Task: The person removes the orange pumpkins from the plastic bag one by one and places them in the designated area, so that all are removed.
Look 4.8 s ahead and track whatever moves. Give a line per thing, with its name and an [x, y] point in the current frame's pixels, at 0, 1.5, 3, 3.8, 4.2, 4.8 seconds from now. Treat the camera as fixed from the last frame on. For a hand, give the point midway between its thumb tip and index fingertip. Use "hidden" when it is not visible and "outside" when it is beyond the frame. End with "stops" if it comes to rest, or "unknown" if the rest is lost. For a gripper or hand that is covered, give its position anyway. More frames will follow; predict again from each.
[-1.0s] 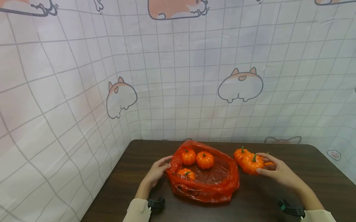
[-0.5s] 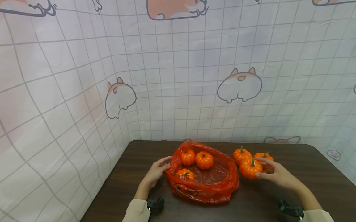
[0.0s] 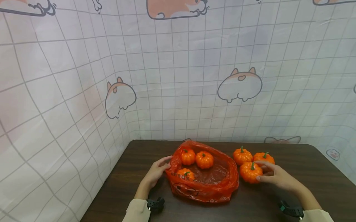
right hand: [252, 167] [257, 167] [234, 162] [209, 169] [199, 166] [190, 168]

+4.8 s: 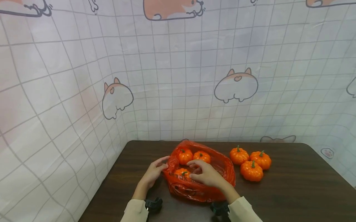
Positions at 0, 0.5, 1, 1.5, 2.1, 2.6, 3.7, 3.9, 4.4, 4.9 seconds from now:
small orange pumpkin: [182, 176] [182, 176] [183, 176] [184, 175] [188, 170] [193, 168] [204, 160] [205, 159] [215, 155] [230, 150]
right hand: [187, 168] [186, 170] [185, 172] [186, 172] [191, 166] [195, 162] [205, 156] [208, 154] [216, 151] [231, 146]

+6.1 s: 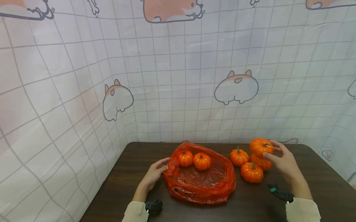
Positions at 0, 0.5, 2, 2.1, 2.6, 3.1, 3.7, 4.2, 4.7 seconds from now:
small orange pumpkin: [261, 148] [273, 149] [284, 164] stops
right hand: [262, 145] [275, 147] [284, 160] [284, 160] [283, 160] [283, 159] [282, 159] [283, 159] [293, 161]

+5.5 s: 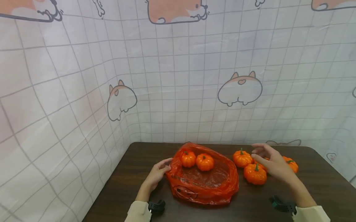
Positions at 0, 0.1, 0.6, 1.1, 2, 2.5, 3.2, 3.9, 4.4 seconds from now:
right hand: [248, 148] [242, 148] [220, 150] [209, 154] [205, 158] [204, 162] stops

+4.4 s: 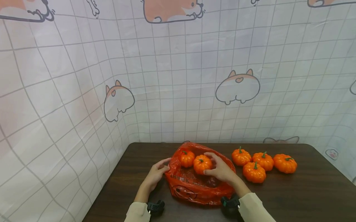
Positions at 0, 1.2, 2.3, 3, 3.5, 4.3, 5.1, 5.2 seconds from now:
small orange pumpkin: [202, 165] [205, 161] [216, 166] [232, 168] [241, 163] [260, 158] [276, 160] [277, 161]
right hand: [202, 160] [205, 156] [215, 161] [232, 163] [240, 158] [259, 154] [274, 156] [276, 157]

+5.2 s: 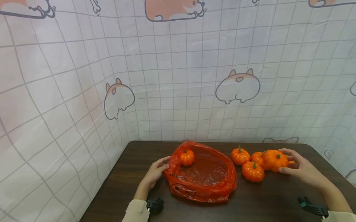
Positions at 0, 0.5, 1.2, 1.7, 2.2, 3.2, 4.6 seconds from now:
small orange pumpkin: [275, 160] [278, 166] [278, 173] [278, 175] stops
right hand: [274, 156] [276, 162] [276, 168] [276, 170] [276, 170] [276, 170] [231, 166]

